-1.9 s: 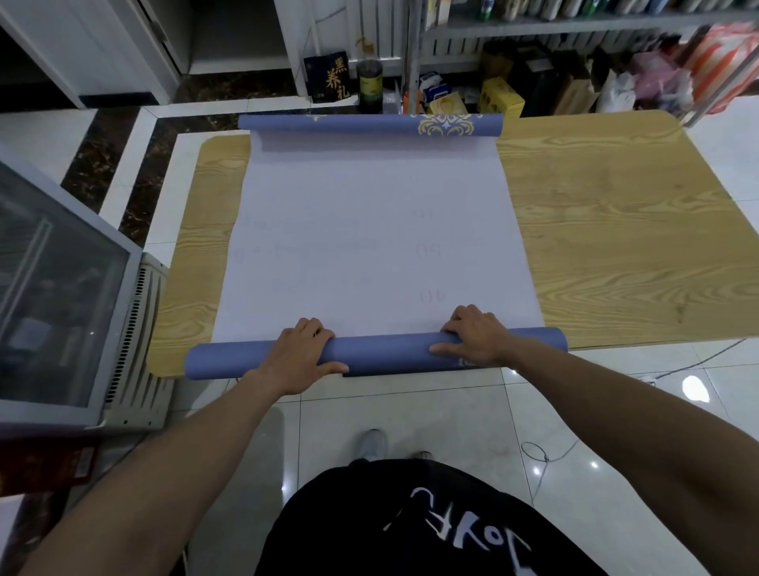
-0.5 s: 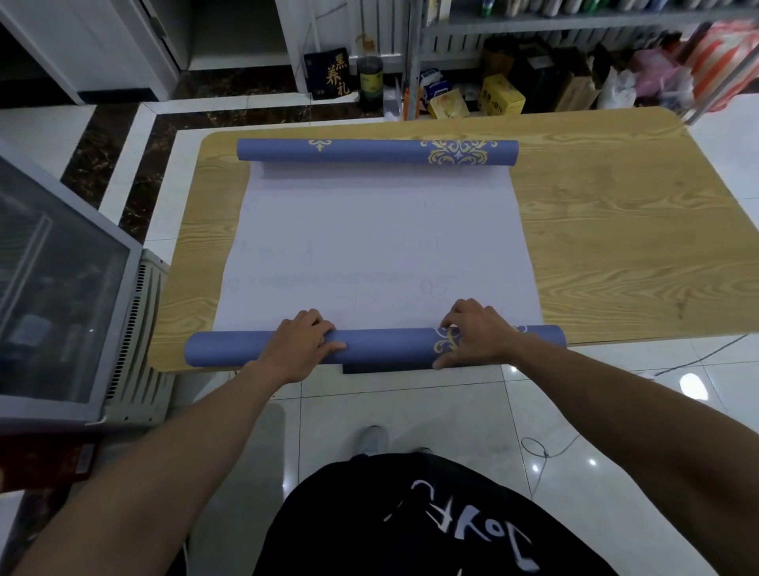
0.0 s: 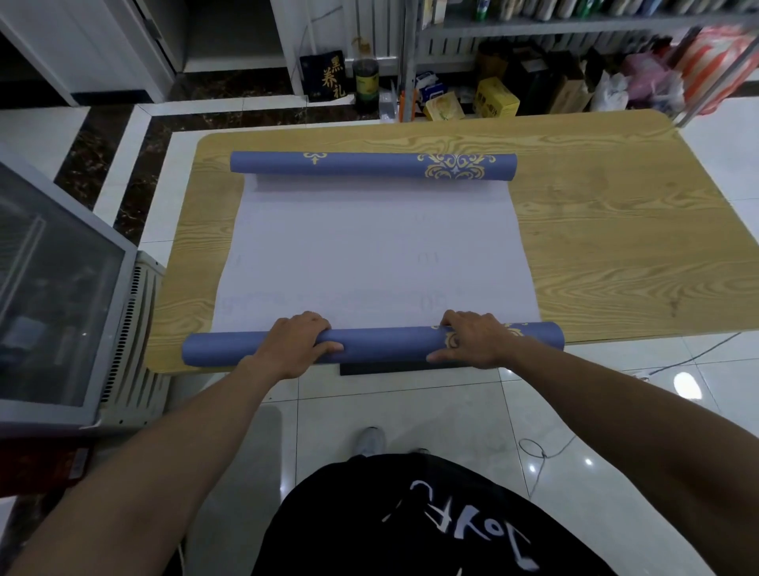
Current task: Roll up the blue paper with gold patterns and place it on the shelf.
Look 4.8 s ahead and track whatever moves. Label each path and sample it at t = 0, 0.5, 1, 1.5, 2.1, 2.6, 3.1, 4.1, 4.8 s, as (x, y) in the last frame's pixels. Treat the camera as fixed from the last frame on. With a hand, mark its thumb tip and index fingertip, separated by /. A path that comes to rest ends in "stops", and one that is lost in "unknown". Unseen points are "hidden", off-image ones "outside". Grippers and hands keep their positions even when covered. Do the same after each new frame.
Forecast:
blue paper with gold patterns: (374, 257) (373, 256) (370, 263) (375, 269) (371, 282) (374, 286) (380, 295) (380, 301) (381, 323)
left hand: (340, 340)/(323, 336) (340, 339)/(327, 323) (337, 336)/(321, 333) (337, 334)/(320, 326) (342, 336)/(324, 326) (339, 340)/(327, 327) (337, 334)/(327, 320) (338, 331)/(326, 310) (347, 340)/(327, 328)

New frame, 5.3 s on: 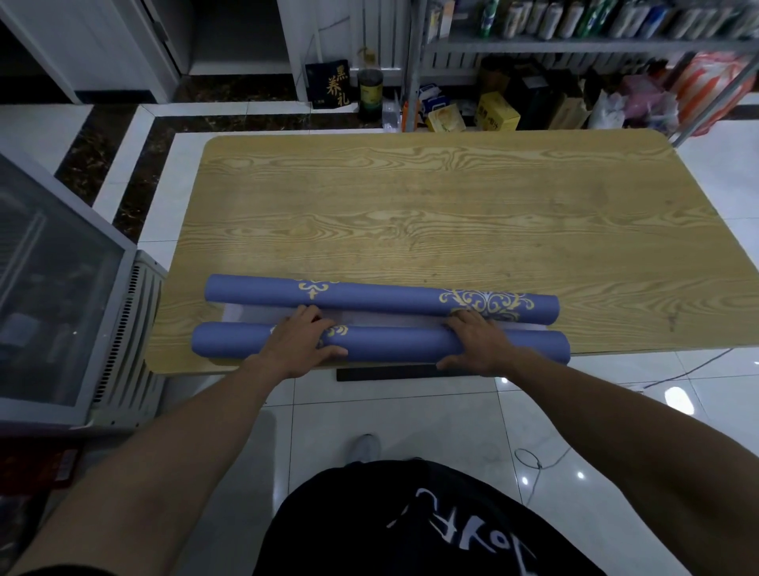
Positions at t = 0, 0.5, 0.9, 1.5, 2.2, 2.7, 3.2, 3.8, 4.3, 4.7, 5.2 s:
blue paper with gold patterns: (382, 329) (383, 330) (384, 333) (384, 336) (385, 338) (386, 339) (423, 342) (678, 275) outside outside outside
left hand: (344, 348)/(331, 326) (345, 345)/(333, 322) (345, 339)/(335, 321) (347, 341)/(338, 318) (351, 340)/(338, 314) (359, 336)/(346, 317) (396, 335)/(390, 314) (637, 276)/(625, 231) outside outside outside
right hand: (435, 363)/(443, 321) (437, 359)/(447, 319) (435, 353)/(448, 321) (434, 357)/(446, 318) (442, 332)/(445, 316) (406, 339)/(412, 317) (451, 364)/(459, 328) (716, 312)/(737, 269) outside outside outside

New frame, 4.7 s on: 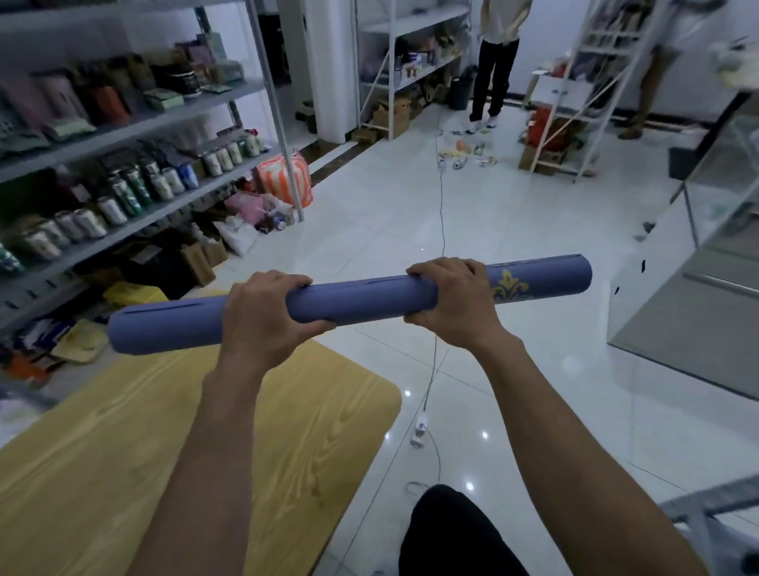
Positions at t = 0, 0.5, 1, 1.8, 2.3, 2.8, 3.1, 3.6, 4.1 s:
blue paper with gold patterns: (356, 302) (419, 217) (399, 164) (237, 95) (148, 67) (38, 34) outside outside outside
left hand: (334, 320)/(307, 283) (406, 229)/(383, 206) (388, 174)/(363, 158) (226, 100)/(203, 90) (138, 62)/(109, 67) (22, 30)/outside outside outside outside
right hand: (407, 314)/(410, 272) (456, 226)/(455, 198) (427, 168)/(422, 147) (261, 97)/(254, 80) (170, 73)/(159, 55) (61, 43)/(46, 23) outside outside outside

